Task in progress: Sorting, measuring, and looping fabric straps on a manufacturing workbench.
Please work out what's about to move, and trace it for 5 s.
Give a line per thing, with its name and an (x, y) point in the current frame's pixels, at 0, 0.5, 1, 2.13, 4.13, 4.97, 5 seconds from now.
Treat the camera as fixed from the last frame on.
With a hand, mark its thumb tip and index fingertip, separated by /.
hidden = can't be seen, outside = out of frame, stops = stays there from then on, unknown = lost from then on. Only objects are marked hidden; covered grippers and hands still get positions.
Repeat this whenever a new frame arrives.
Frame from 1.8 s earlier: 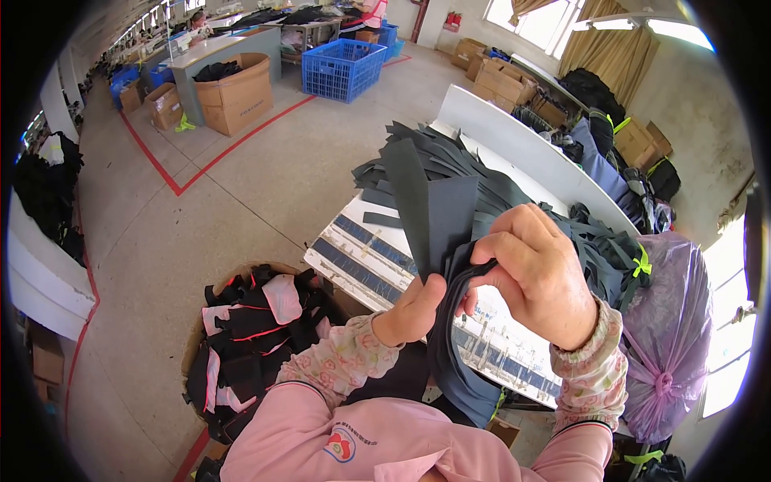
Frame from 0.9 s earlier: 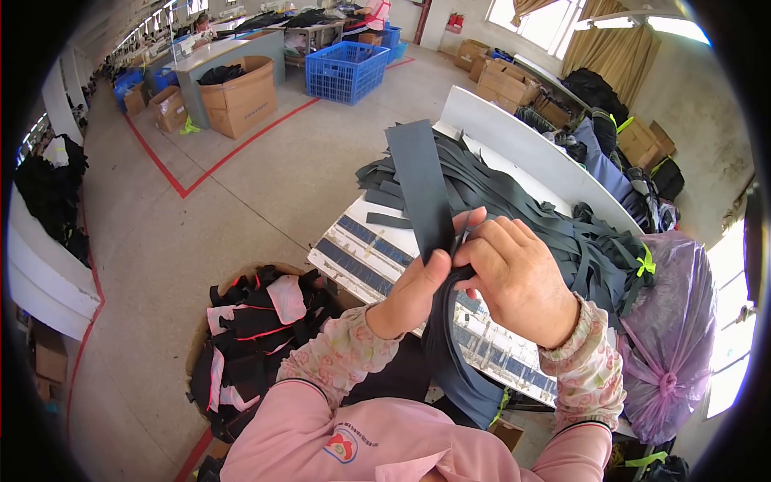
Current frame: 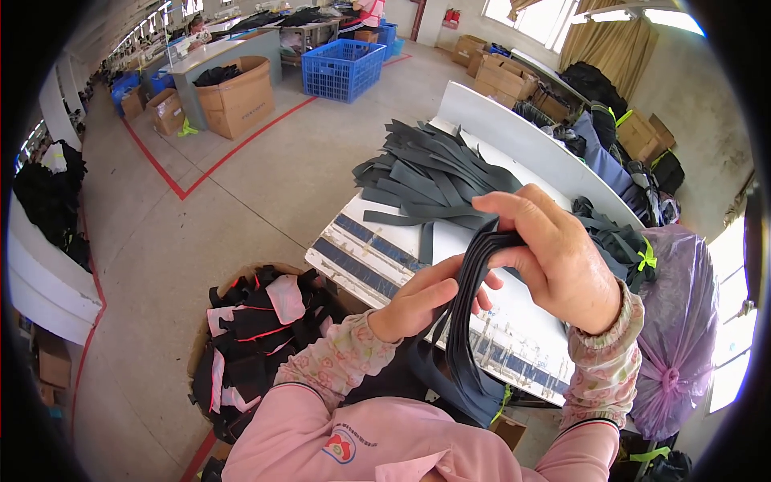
bundle of dark gray fabric straps: (459, 328) (453, 346) (450, 347) (451, 359) (593, 316) (425, 315) (420, 313)
left hand: (453, 281)/(491, 265) (469, 324)/(487, 307) (465, 324)/(488, 296) (459, 345)/(487, 317) outside (329, 244)/(336, 250) (329, 244)/(335, 249)
right hand: (500, 260)/(496, 220) (483, 297)/(462, 256) (489, 327)/(455, 239) (472, 326)/(455, 287) (592, 413)/(605, 398) (502, 325)/(502, 303) (480, 316)/(478, 295)

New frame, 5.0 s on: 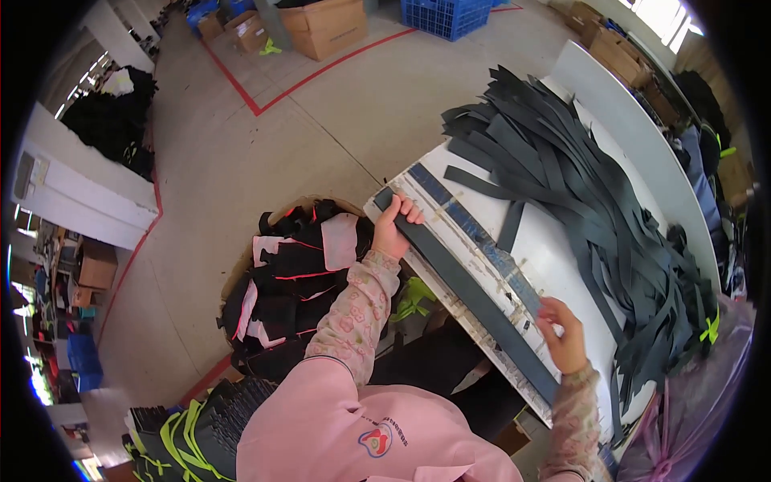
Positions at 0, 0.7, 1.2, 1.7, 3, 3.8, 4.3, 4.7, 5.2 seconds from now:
bundle of dark gray fabric straps: (479, 304) (447, 252) (448, 255) (449, 255) (424, 228) (420, 226) (492, 310) (500, 320) (511, 336)
left hand: (396, 196)/(403, 202) (403, 219)/(402, 204) (419, 219)/(421, 212) (420, 215)/(419, 211) (400, 209)/(382, 186) (389, 204)/(388, 193) (408, 222)/(412, 213) (402, 220)/(406, 217) (394, 211)/(398, 209)
right hand: (543, 331)/(550, 306) (441, 229)/(449, 210) (442, 230)/(449, 212) (438, 228)/(447, 212) (427, 243)/(428, 207) (421, 238)/(418, 215) (417, 244)/(414, 224) (500, 348)/(510, 327) (528, 380)/(543, 364)

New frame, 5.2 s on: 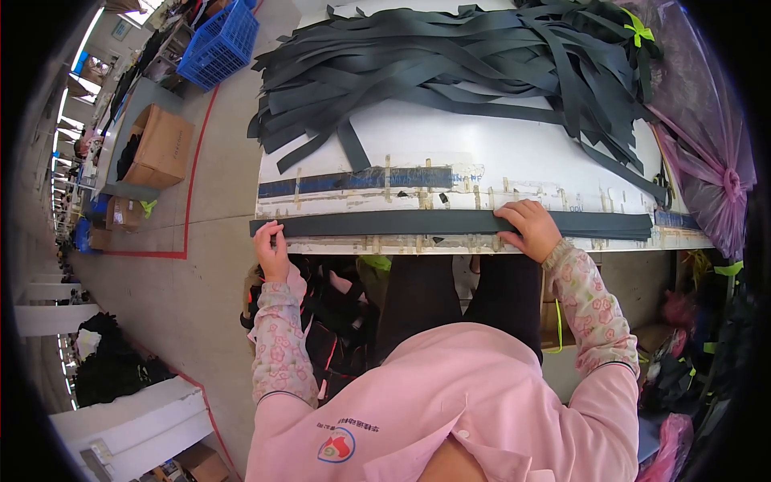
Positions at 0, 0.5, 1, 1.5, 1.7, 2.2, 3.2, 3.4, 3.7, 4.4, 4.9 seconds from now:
bundle of dark gray fabric straps: (448, 222) (452, 224) (479, 221) (538, 222) (545, 221) (508, 218) (454, 223) (433, 224) (430, 222) (448, 224) (475, 224)
small white chalk piece: hidden hidden (591, 188) (591, 188) (591, 188) (598, 198) (480, 224) (448, 227) (444, 235) (507, 220) (525, 237)
left hand: (281, 233)/(281, 228) (276, 234)/(277, 231) (404, 238)/(407, 231) (389, 236)/(392, 230) (387, 236)/(389, 230) (390, 235)/(391, 229) (411, 238)/(413, 231) (419, 240)/(417, 232) (424, 238)/(421, 232) (425, 239)/(421, 234) (416, 239)/(414, 233)
right hand: (505, 238)/(501, 214) (505, 239)/(501, 221) (495, 241)/(493, 220) (615, 238)/(629, 219) (621, 242)/(630, 221) (612, 219)/(617, 202) (491, 231)/(489, 227) (448, 234)/(447, 227) (437, 236)/(440, 229) (505, 221)/(508, 220) (534, 237)/(536, 235)

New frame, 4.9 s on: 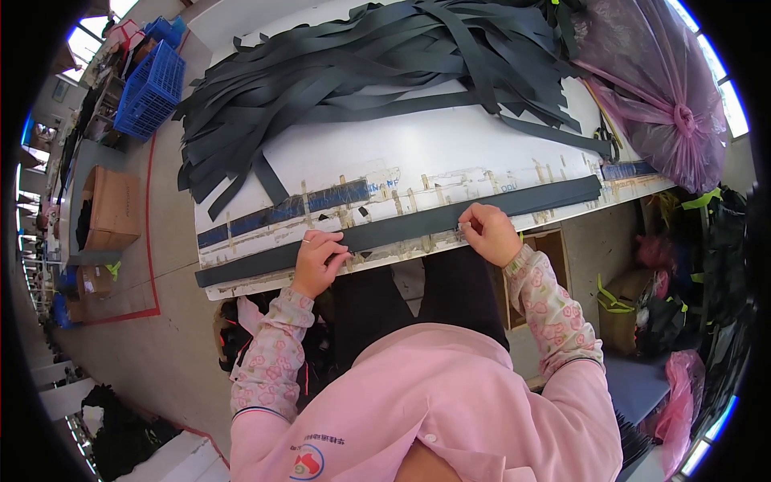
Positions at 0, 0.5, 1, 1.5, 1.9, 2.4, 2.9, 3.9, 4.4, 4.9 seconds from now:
bundle of dark gray fabric straps: (404, 228) (408, 227) (379, 224) (362, 232) (383, 230) (397, 227) (379, 236) (369, 229) (368, 229) (393, 229)
small white chalk piece: (461, 227) (455, 227) (375, 243) (369, 243) (451, 217) (461, 225) (422, 267) (379, 242) (377, 248) (465, 226)
left hand: (348, 257)/(343, 252) (344, 255)/(340, 251) (346, 240)/(346, 232) (350, 250)/(346, 237) (353, 252)/(345, 239) (354, 254)/(343, 240) (360, 251)/(352, 239) (354, 246)/(351, 233) (353, 246)/(350, 232) (356, 259)/(345, 239)
right hand: (467, 227)/(468, 224) (464, 227)/(464, 225) (378, 244)/(376, 237) (362, 248)/(363, 244) (447, 217)/(446, 216) (467, 223)/(468, 221) (423, 265)/(412, 250) (370, 246)/(371, 241) (374, 246)/(375, 243) (468, 224)/(469, 223)

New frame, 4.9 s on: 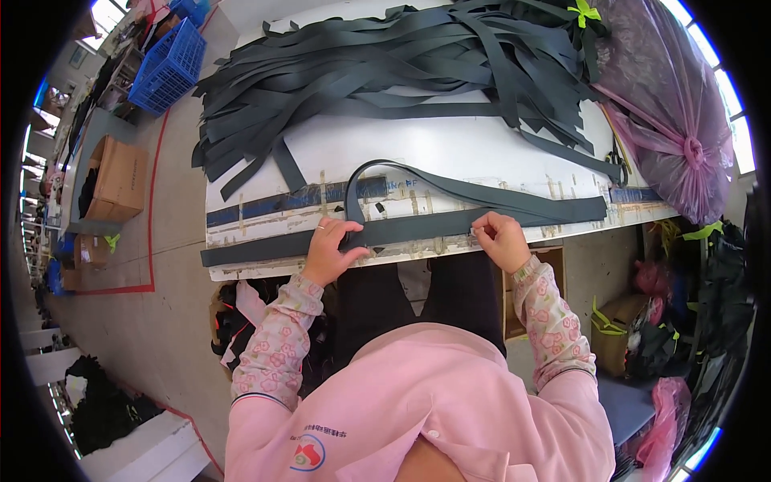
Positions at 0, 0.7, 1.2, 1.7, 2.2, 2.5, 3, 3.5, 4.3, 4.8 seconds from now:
bundle of dark gray fabric straps: (407, 227) (401, 231) (385, 226) (375, 219) (384, 224) (382, 223) (401, 225) (410, 222) (397, 219) (386, 223)
small white chalk piece: (475, 231) (476, 247) (399, 199) (378, 229) (377, 238) (374, 239) (476, 223) (474, 231) (385, 238) (373, 243)
left hand: (367, 252)/(359, 230) (375, 247)/(369, 229) (366, 227)/(373, 212) (361, 238)/(362, 221) (369, 239)/(369, 221) (366, 239)/(366, 222) (365, 243)/(364, 224) (365, 243)/(363, 223) (366, 238)/(371, 218) (365, 241)/(370, 219)
right hand: (480, 230)/(480, 228) (460, 243)/(456, 241) (405, 207)/(398, 185) (381, 230)/(382, 224) (379, 239)/(381, 235) (377, 239)/(378, 233) (481, 220)/(480, 218) (480, 225)/(480, 222) (386, 238)/(385, 235) (374, 242)/(376, 240)

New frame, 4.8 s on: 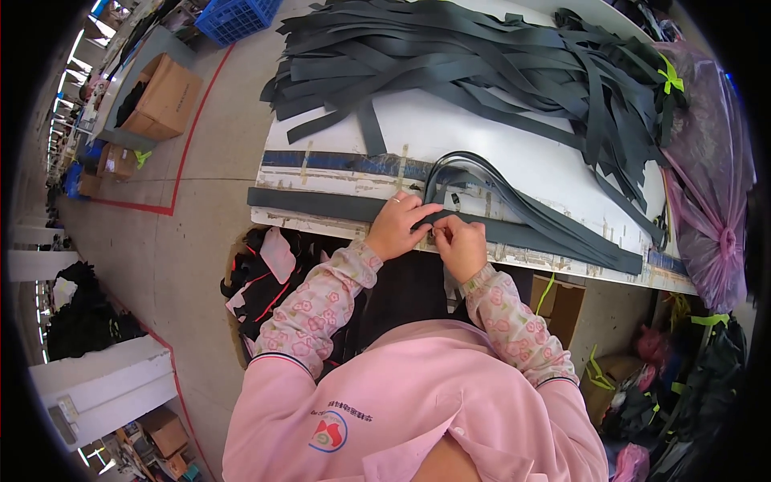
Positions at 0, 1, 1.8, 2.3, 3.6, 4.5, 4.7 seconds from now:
bundle of dark gray fabric straps: (455, 217) (478, 224) (457, 214) (457, 215) (476, 221) (456, 212) (456, 215)
small white chalk piece: (436, 233) (535, 245) (445, 230) (440, 232) (460, 264) (437, 229) (446, 235)
right hand: (438, 232)/(439, 230) (540, 247)/(538, 243) (446, 230)/(447, 228) (446, 229)/(447, 226) (466, 259)/(460, 243) (438, 229)/(439, 226) (454, 231)/(453, 228)

